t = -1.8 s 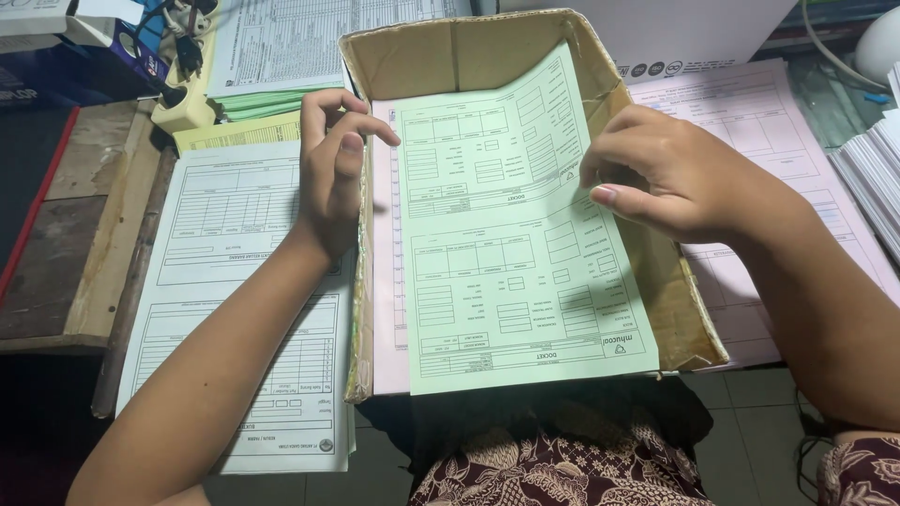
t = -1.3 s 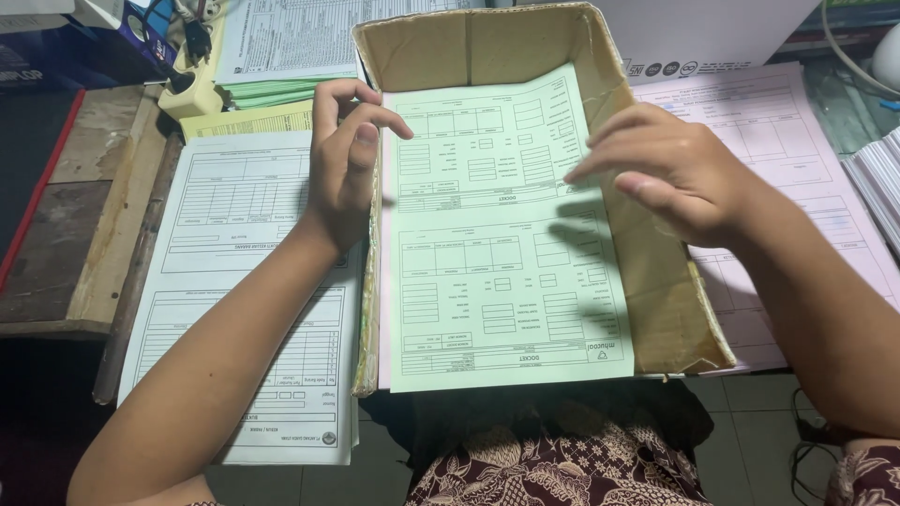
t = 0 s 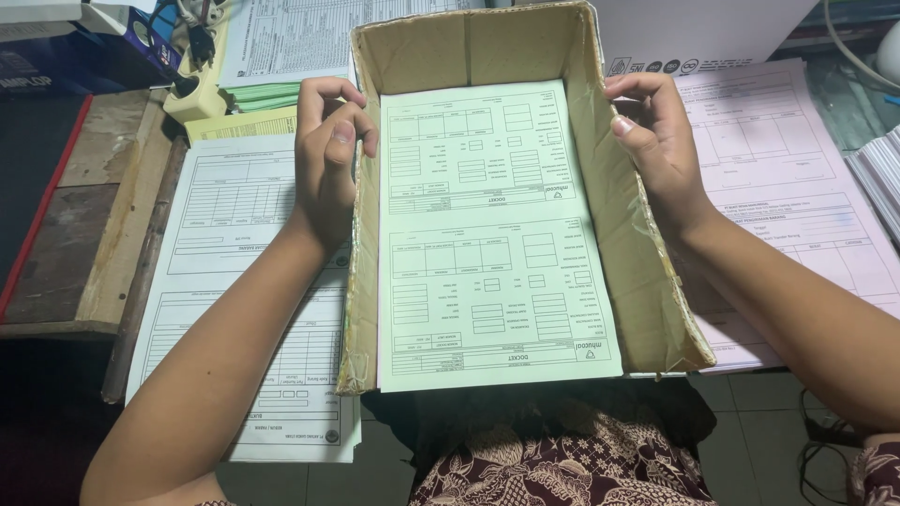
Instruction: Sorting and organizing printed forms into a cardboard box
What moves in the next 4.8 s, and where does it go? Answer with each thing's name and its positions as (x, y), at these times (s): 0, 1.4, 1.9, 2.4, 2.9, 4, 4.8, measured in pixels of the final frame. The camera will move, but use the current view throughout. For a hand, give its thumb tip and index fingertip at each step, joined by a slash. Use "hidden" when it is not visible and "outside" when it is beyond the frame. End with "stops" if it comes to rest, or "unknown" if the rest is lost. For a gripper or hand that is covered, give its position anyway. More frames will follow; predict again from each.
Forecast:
green docket form: (488, 229) (488, 229) (488, 229) (490, 224) (490, 223) (490, 195) (490, 195)
pale pink delivery form: (780, 204) (780, 204) (780, 204) (780, 204) (780, 204) (780, 204) (783, 185)
open cardboard box: (503, 201) (506, 201) (505, 199) (508, 201) (510, 201) (501, 186) (525, 150)
left hand: (339, 126)/(369, 160) (410, 150)/(404, 154) (444, 428)/(444, 264) (433, 409)/(450, 270) (444, 393)/(453, 284) (736, 403)/(686, 332) (668, 301)/(644, 298)
right hand: (622, 123)/(614, 93) (622, 121)/(615, 96) (620, 126)/(614, 100) (623, 127)/(619, 96) (625, 126)/(619, 94) (633, 115)/(640, 56) (685, 254)/(714, 251)

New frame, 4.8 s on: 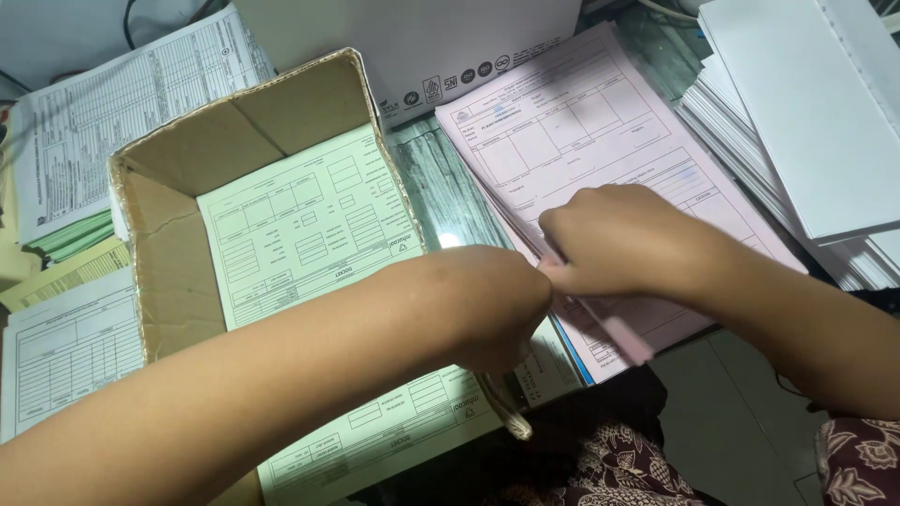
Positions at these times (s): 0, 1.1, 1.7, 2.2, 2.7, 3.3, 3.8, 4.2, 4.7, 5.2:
pale pink delivery form: (605, 176) (609, 198) (611, 155) (620, 188) (587, 170) (647, 170) (510, 115) (517, 144) (537, 160) (514, 179)
left hand: (520, 341)/(504, 339) (542, 358)/(543, 284) (545, 356)/(536, 286) (636, 248)/(551, 255) (566, 205)/(566, 221) (542, 209)/(558, 208) (424, 119)/(386, 84) (463, 178)/(440, 155) (591, 351)/(582, 239) (583, 332)/(576, 243)
right hand: (540, 270)/(574, 252) (644, 214)/(609, 216) (639, 224)/(637, 231) (626, 250)/(613, 225) (653, 254)/(616, 202) (784, 93)/(738, 62) (615, 36)/(603, 46) (628, 44)/(588, 62) (621, 46)/(585, 59) (626, 38)/(592, 59)

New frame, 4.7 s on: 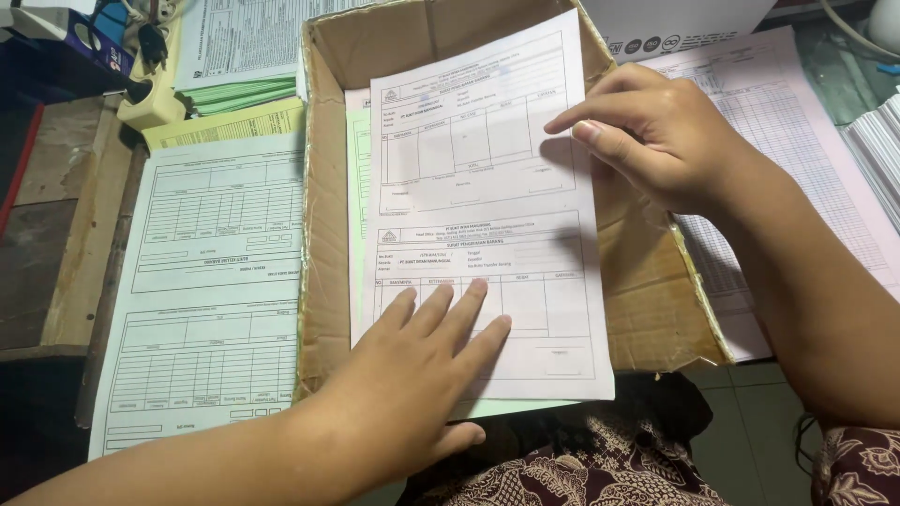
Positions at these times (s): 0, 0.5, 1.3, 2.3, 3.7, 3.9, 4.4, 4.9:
pale pink delivery form: (485, 218) (463, 227) (463, 225) (464, 220) (455, 219) stops
open cardboard box: (485, 208) (485, 208) (485, 208) (485, 208) (471, 189) stops
left hand: (479, 429)/(502, 314) (481, 406)/(497, 315) (484, 398)/(488, 306) (480, 391)/(479, 308) (388, 322)/(387, 274) (397, 326)/(397, 281) (364, 357)/(387, 280) (367, 375)/(389, 292)
right hand: (583, 131)/(553, 130) (589, 125)/(560, 133) (590, 122)/(559, 136) (596, 120)/(562, 143) (587, 395)/(604, 275) (578, 392)/(606, 257) (581, 396)/(604, 296) (581, 393)/(591, 281)

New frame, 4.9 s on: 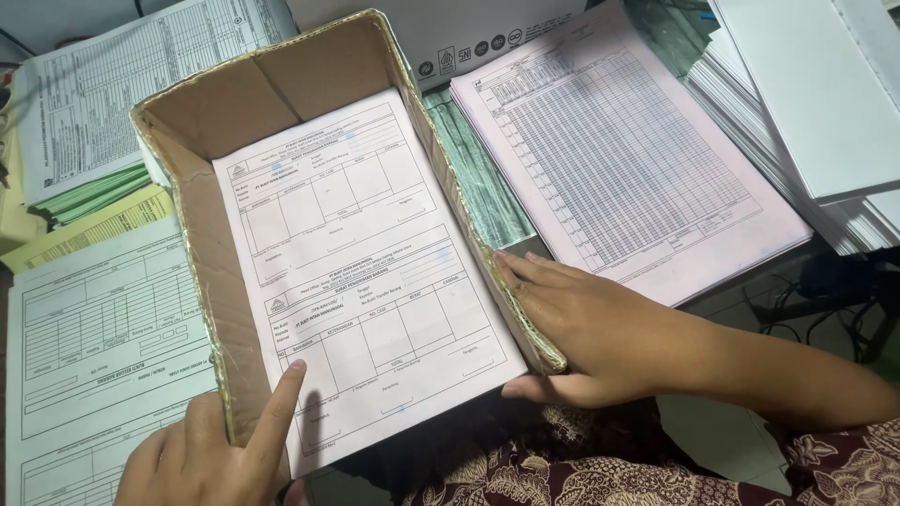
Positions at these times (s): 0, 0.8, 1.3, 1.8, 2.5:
left hand: (292, 452)/(293, 360) (284, 461)/(293, 360) (326, 470)/(289, 375) outside/(157, 407) (248, 505)/(187, 385)
right hand: (508, 401)/(496, 286) (502, 401)/(491, 273) (507, 409)/(504, 274) (525, 433)/(481, 283) (509, 424)/(481, 299)

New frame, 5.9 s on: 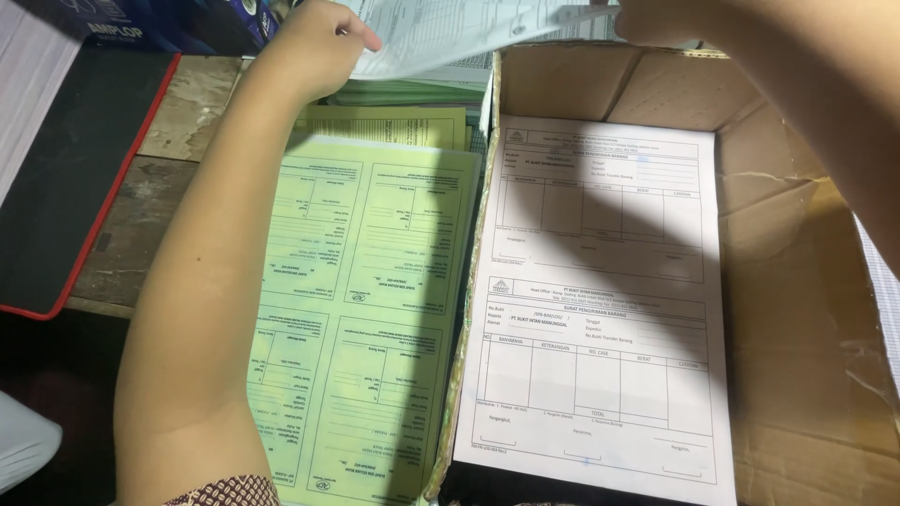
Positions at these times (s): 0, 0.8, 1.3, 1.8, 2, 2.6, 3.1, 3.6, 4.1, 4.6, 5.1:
pale blue-green form with tables: (471, 25) (472, 16) (477, 21) (513, 167) stops
open cardboard box: (647, 260) (647, 260) (647, 260) (647, 260) (647, 260) (619, 287) (655, 316) (626, 297) stops
left hand: (340, 40)/(374, 53) (438, 92)/(414, 11) (434, 87)/(406, 30) (477, 162)/(492, 75) (437, 316)/(506, 202) (488, 475)/(489, 400) outside/(422, 309) (480, 242)/(499, 180) (474, 237)/(474, 211) (465, 230)/(467, 225) (465, 233)/(468, 229)

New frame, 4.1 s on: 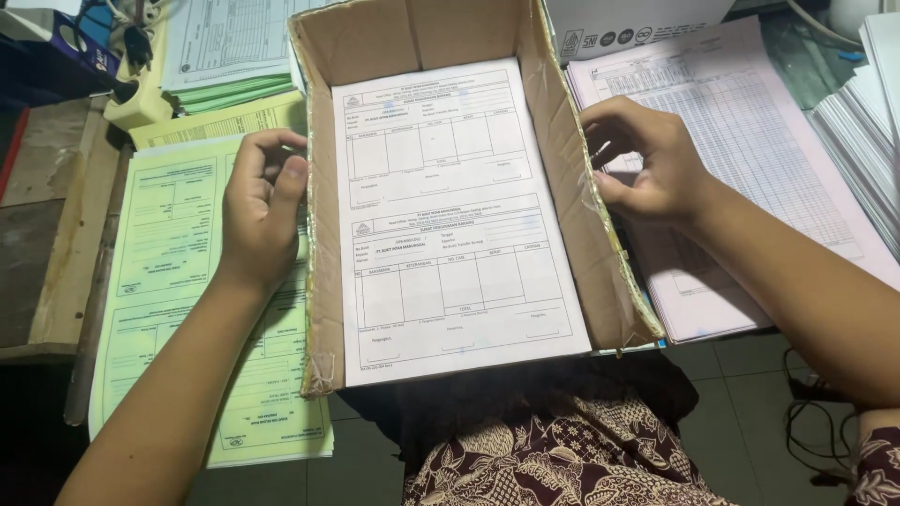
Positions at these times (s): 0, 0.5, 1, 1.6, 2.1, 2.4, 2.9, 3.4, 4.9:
left hand: (297, 162)/(300, 145) (301, 167)/(304, 163) (301, 168)/(304, 165) stops
right hand: (580, 176)/(576, 123) (587, 181)/(580, 106) stops

